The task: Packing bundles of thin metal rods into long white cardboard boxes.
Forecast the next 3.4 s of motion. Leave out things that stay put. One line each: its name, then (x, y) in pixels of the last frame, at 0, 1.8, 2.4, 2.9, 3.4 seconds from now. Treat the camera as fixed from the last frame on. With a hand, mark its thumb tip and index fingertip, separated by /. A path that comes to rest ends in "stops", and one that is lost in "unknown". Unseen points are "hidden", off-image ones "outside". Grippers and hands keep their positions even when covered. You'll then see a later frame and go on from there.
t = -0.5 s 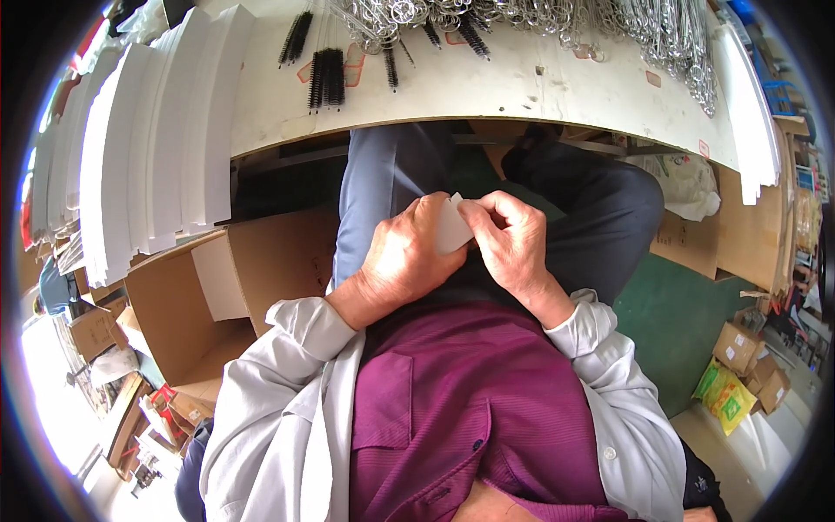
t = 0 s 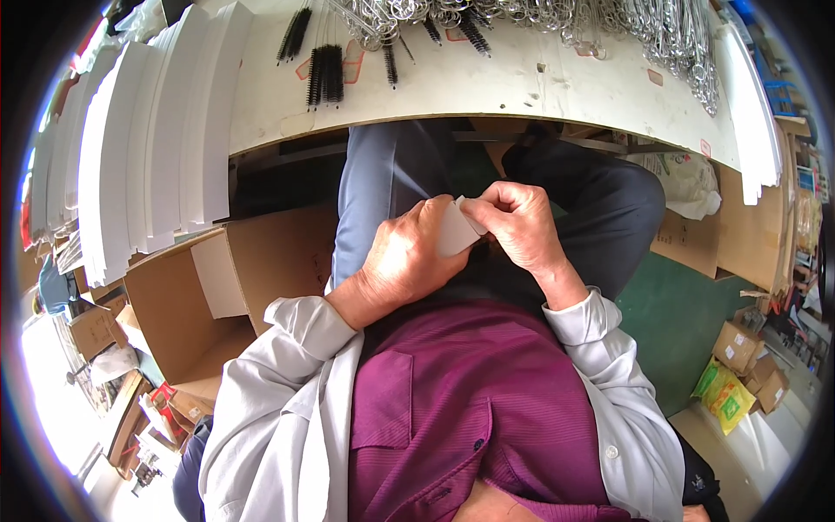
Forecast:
long white cardboard box: (457, 228) (422, 194) (240, 66) (235, 67) (232, 78)
left hand: (460, 245)/(449, 198) (408, 260)/(387, 206) (256, 107)/(218, 82) (238, 91)/(215, 75) (255, 136)/(229, 98)
right hand: (464, 203)/(471, 217) (477, 154)/(472, 123) (541, 73)/(541, 65) stops

